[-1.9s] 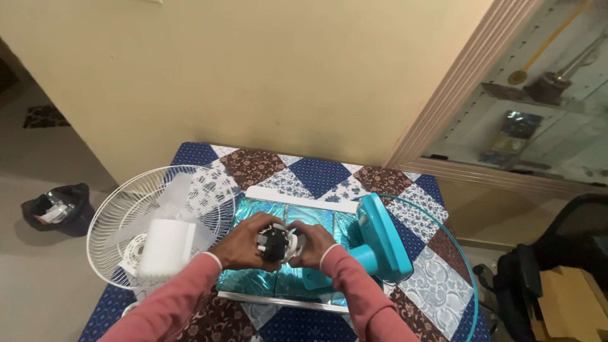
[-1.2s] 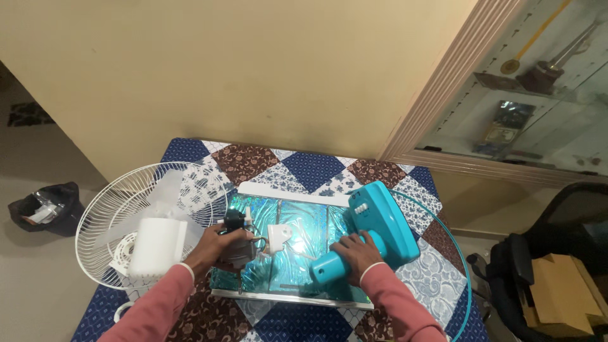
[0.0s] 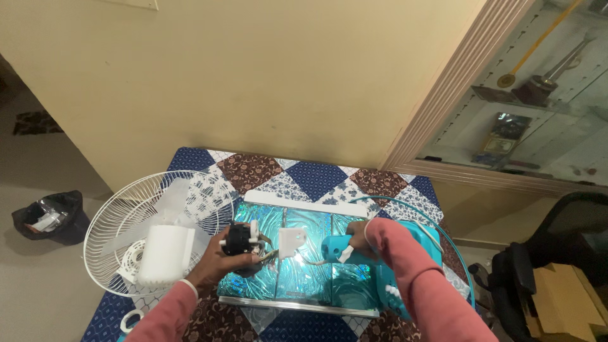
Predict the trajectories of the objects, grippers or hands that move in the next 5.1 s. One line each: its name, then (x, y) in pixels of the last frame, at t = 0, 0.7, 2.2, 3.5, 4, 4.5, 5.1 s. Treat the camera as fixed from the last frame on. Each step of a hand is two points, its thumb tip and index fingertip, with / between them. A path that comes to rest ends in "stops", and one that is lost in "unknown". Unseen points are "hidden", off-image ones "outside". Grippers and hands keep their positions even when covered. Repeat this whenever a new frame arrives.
black and silver fan motor with white bracket: (244, 248) (224, 262) (246, 258) (255, 252) stops
teal fan base with stand: (391, 256) (366, 240) (377, 253) (387, 256) (383, 256) (383, 256) (378, 257)
left hand: (255, 260)/(253, 233) (233, 269)/(233, 248) (259, 265)/(254, 248) (265, 254)/(263, 246) (268, 265)/(263, 245) (267, 253)/(262, 254) (263, 253)/(261, 253)
right hand: (371, 254)/(355, 242) (329, 260)/(316, 227) (318, 258)/(319, 230) (315, 259)/(323, 232) (317, 273)/(320, 235) (316, 274)/(322, 235) (313, 283)/(313, 246)

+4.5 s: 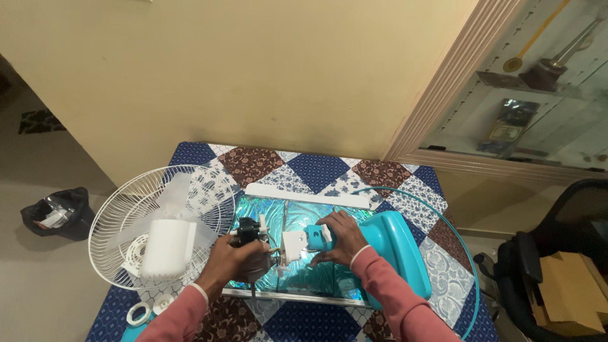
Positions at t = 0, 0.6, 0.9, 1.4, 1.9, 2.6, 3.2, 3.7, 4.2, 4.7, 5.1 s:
teal fan base with stand: (379, 246) (374, 246) (372, 246) (373, 244) (367, 247) (368, 242) (365, 243) (363, 244) stops
left hand: (263, 245)/(258, 246) (258, 245)/(257, 245) (261, 245)/(259, 244) (270, 252)/(266, 248) (264, 248)/(258, 240) (262, 263)/(257, 242) (258, 261)/(252, 245) (259, 254)/(256, 248) (258, 254)/(257, 251) (256, 248)/(256, 246) (257, 247)/(253, 244)
right hand: (313, 265)/(318, 226) (310, 274)/(310, 237) (306, 270)/(310, 233) (309, 272)/(308, 235) (301, 274)/(302, 236) (305, 267)/(302, 235) (294, 275)/(296, 237) (304, 267)/(296, 237) (301, 275)/(294, 234) (301, 273)/(292, 232) (299, 268)/(291, 224)

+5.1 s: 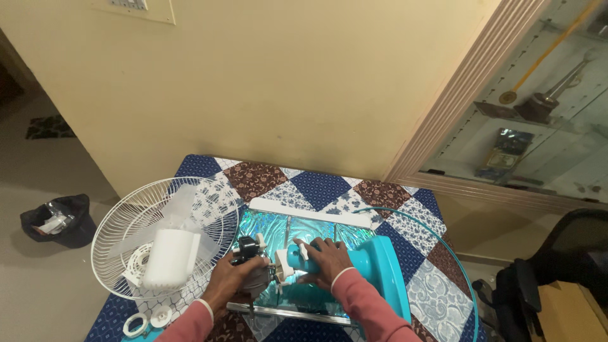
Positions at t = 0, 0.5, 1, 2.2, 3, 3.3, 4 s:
black and silver fan motor with white bracket: (253, 264) (252, 265) (249, 264) (243, 290) (243, 288) (237, 288) (235, 295)
teal fan base with stand: (366, 266) (366, 255) (362, 253) (352, 255) (348, 255) (344, 256) (339, 262)
left hand: (263, 260)/(258, 258) (264, 270)/(256, 253) (258, 264)/(256, 255) (254, 289)/(242, 284) (250, 285)/(242, 273) (237, 283)/(232, 266) (212, 264)/(216, 261)
right hand: (302, 284)/(295, 239) (308, 269)/(294, 236) (310, 272)/(291, 241) (305, 271)/(283, 258) (305, 287)/(283, 245) (313, 299)/(293, 241) (287, 299)/(272, 269)

